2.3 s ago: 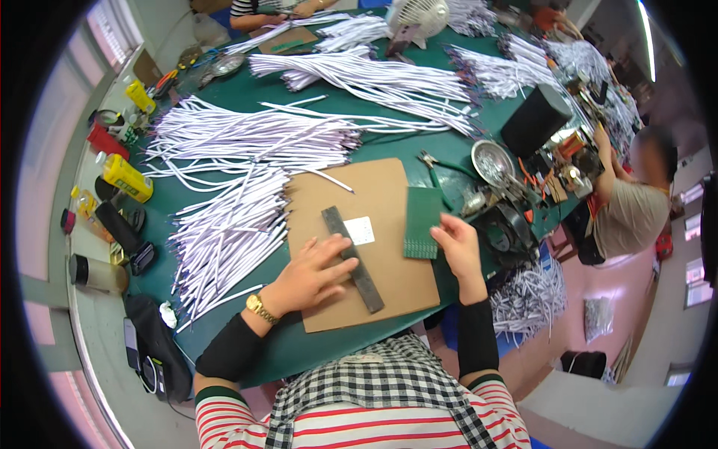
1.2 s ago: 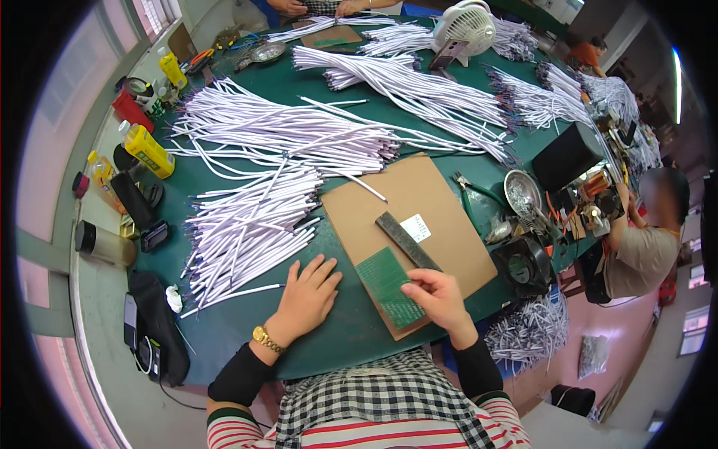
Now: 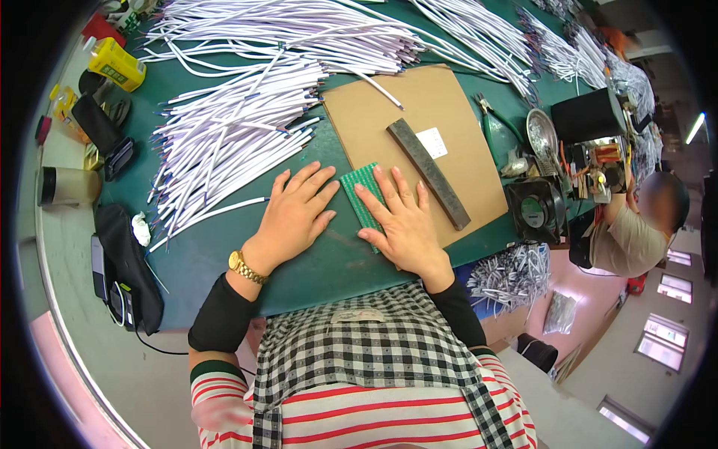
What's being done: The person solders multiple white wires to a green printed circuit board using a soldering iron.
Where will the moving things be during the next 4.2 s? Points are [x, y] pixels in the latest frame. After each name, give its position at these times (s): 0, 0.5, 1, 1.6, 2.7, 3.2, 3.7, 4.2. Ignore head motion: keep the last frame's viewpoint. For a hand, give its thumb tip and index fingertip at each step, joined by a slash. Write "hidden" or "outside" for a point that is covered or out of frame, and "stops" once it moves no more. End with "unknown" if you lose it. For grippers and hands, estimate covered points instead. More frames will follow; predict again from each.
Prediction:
dark flat metal bar: [429, 174] [429, 174] [429, 174] [426, 184] [389, 209] stops
single white wire: [208, 216] [208, 216] [208, 216] [208, 216] [206, 217] [252, 219] hidden hidden
left hand: [328, 215]/[336, 186] [326, 213]/[334, 187] [331, 216]/[333, 185] [344, 232]/[353, 193] [261, 205]/[259, 194] [319, 217]/[328, 206] [273, 115]/[270, 87] [292, 26]/[292, 33]
right hand: [362, 233]/[359, 190] [347, 246]/[356, 195] [391, 228]/[404, 197] [426, 201]/[438, 182] [431, 218]/[434, 202] [406, 232]/[401, 224] [403, 246]/[399, 238] [404, 255]/[401, 248]

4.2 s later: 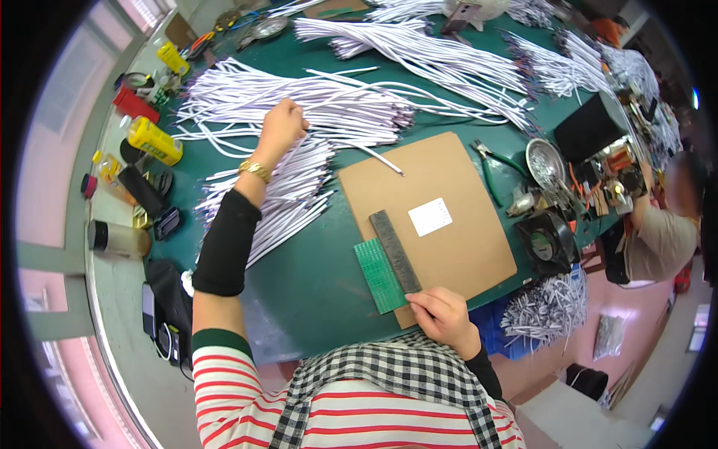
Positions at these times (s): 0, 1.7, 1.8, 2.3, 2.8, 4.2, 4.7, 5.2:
white wires with small green boards attached: [417, 101] [407, 169] [412, 171] [421, 167] [453, 186] [542, 179] [587, 77] [600, 1]
left hand: [299, 109]/[301, 114] [333, 217]/[328, 216] [344, 229]/[337, 226] [346, 231]/[341, 228] [376, 283]/[385, 277] [359, 258]/[366, 258] stops
right hand: [416, 303]/[412, 298] [395, 85]/[392, 82] [365, 73]/[365, 71] [434, 105]/[420, 93] [437, 233]/[414, 224] [607, 214]/[596, 197] unknown

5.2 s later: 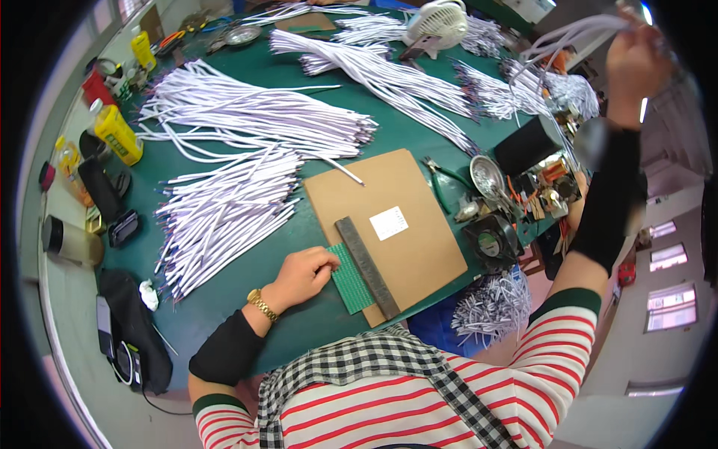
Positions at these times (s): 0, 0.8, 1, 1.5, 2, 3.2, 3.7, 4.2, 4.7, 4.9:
white wires with small green boards attached: [555, 42] [447, 158] [441, 171] stops
small bunch of long white wires: hidden hidden hidden hidden hidden [284, 118] [169, 75] [204, 59] [244, 246] [239, 250]
left hand: [328, 266]/[336, 264] [330, 267]/[337, 264] [332, 270]/[342, 252] [330, 95]/[327, 85] [320, 47]/[317, 41] [309, 98]/[312, 97] unknown

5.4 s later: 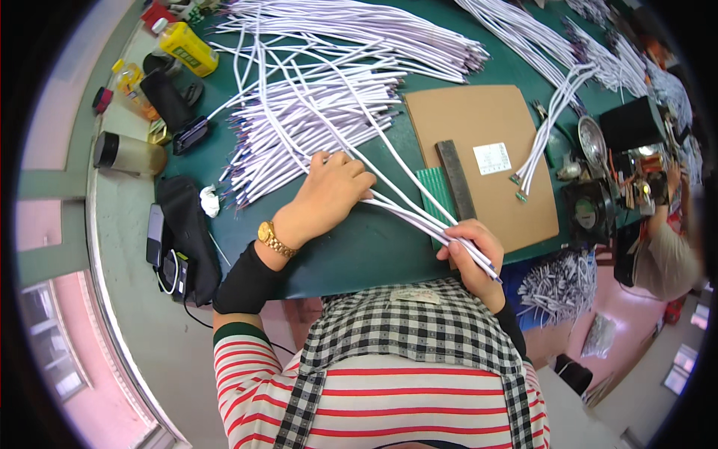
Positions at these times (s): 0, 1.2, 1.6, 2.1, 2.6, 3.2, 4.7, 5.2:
small bunch of long white wires: [342, 163] [366, 167] [340, 212] [271, 215] [261, 197] [262, 172] [273, 163] [278, 178]
left hand: [365, 193]/[364, 187] [383, 161]/[400, 124] [207, 18]/[202, 16] [195, 216]/[166, 181] [254, 140]/[249, 135] [398, 269]/[402, 238] [416, 218]/[415, 208] [416, 221]/[417, 219]
right hand: [452, 244]/[448, 234] [485, 326]/[484, 288] [601, 346]/[595, 332] [452, 230]/[441, 225] [400, 270]/[390, 260] [409, 249]/[399, 237] [610, 212]/[610, 216] [606, 216]/[609, 212]

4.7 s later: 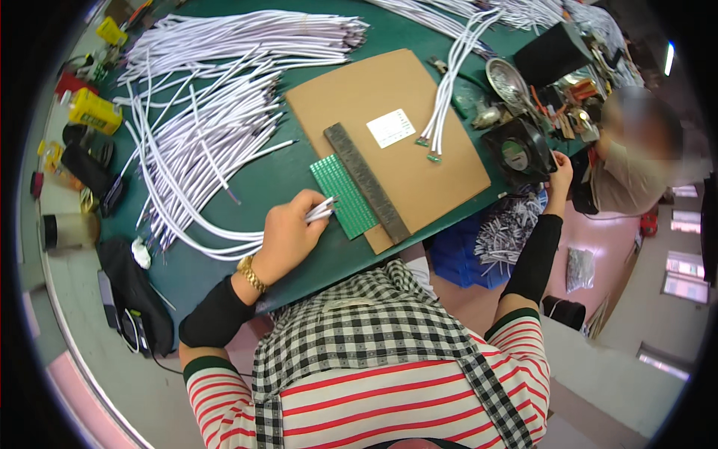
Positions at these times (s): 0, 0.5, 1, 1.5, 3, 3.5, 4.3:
small bunch of long white wires: [174, 202] [183, 214] [202, 222] [197, 224] [197, 213] [206, 216] [207, 214]
green-handled soldering iron: hidden hidden [559, 190] [509, 245] [418, 261] [422, 288] [410, 292]
left hand: [324, 213]/[320, 203] [326, 216]/[326, 214] [351, 244]/[343, 250] [343, 251]/[350, 240] [329, 244]/[320, 245] [334, 246]/[325, 247] [337, 249]/[329, 247]
right hand: [549, 148]/[551, 152] [547, 153]/[549, 149] [576, 192]/[574, 190] [487, 252]/[500, 230] [397, 292]/[401, 274] [404, 315]/[401, 296] [398, 312]/[400, 307]

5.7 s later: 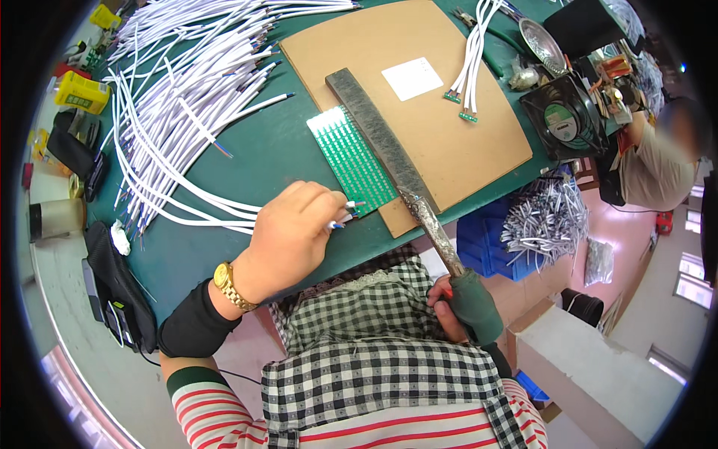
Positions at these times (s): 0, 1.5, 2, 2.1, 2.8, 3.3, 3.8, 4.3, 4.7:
green-handled soldering iron: [460, 276] [441, 275] [439, 273] [439, 273] [430, 272] [432, 272] [431, 272] [430, 272] [425, 271]
left hand: [339, 217]/[340, 210] [333, 212]/[331, 207] [314, 198]/[316, 192] [315, 204]/[317, 198] [341, 213]/[331, 211] stops
right hand: [439, 300]/[439, 290] [421, 303]/[422, 286] [420, 303]/[421, 285] [421, 303]/[422, 286] [415, 304]/[413, 289] stops

